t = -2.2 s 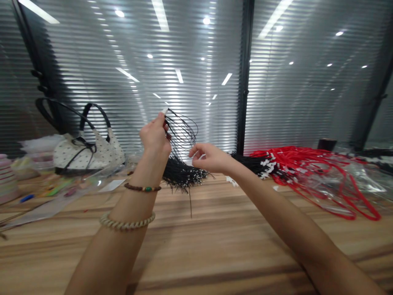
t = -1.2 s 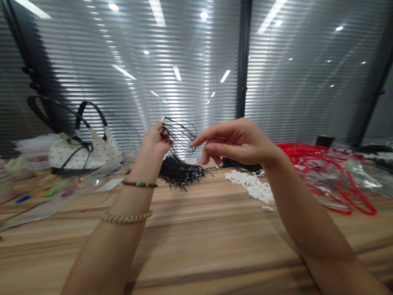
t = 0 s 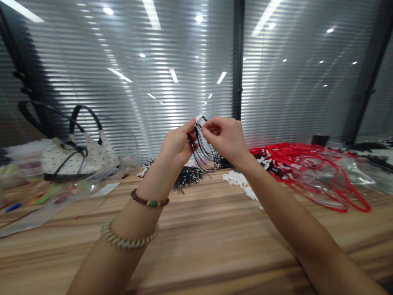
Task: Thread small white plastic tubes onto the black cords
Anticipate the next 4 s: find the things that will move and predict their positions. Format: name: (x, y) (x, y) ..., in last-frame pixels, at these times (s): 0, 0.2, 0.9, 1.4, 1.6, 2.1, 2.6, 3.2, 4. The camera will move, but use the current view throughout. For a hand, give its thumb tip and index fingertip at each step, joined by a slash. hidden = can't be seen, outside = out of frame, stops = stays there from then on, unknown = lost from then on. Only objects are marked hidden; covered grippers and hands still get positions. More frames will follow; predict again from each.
bundle of black cords with white tubes: (203, 146) (203, 146) (203, 145) (205, 144) (205, 144) (207, 144) (207, 145) (196, 138) (181, 128)
left hand: (198, 117)/(193, 124) (197, 117)/(194, 124) (199, 118)/(194, 124) (198, 119)/(196, 125) (198, 119)/(196, 124) (201, 117)/(199, 125) (202, 117)/(202, 125) unknown
right hand: (204, 129)/(201, 133) (204, 129)/(202, 134) (204, 128)/(203, 135) (204, 128)/(209, 138) (205, 127)/(210, 137) (204, 126)/(207, 136) (202, 127)/(204, 134) (192, 169)/(197, 179) (183, 162)/(184, 172)

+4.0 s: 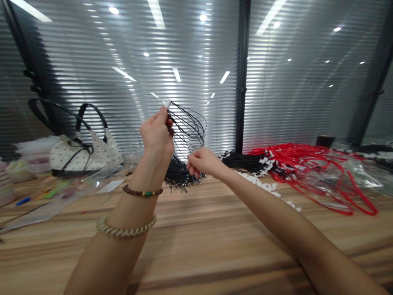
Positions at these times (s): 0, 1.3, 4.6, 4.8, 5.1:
bundle of black cords with white tubes: (186, 127) (204, 151) (198, 194) stops
left hand: (166, 106)/(166, 115) (205, 134)/(203, 140) (144, 198)/(145, 190) unknown
right hand: (187, 161)/(188, 170) (207, 129)/(208, 135) (249, 179)/(249, 182) stops

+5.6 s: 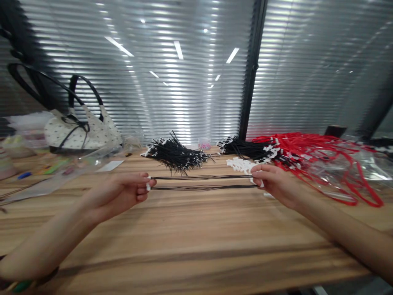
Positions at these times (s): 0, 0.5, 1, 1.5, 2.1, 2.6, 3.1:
left hand: (150, 181)/(148, 178) (160, 180)/(157, 181) (159, 178)/(155, 181) (161, 180)/(154, 182) (168, 189)/(166, 192) (168, 192)/(165, 193) unknown
right hand: (251, 174)/(252, 175) (248, 181)/(251, 175) (249, 183)/(245, 180) (248, 184)/(248, 183) (252, 156)/(256, 159) (267, 133)/(268, 132) (272, 161)/(275, 158)

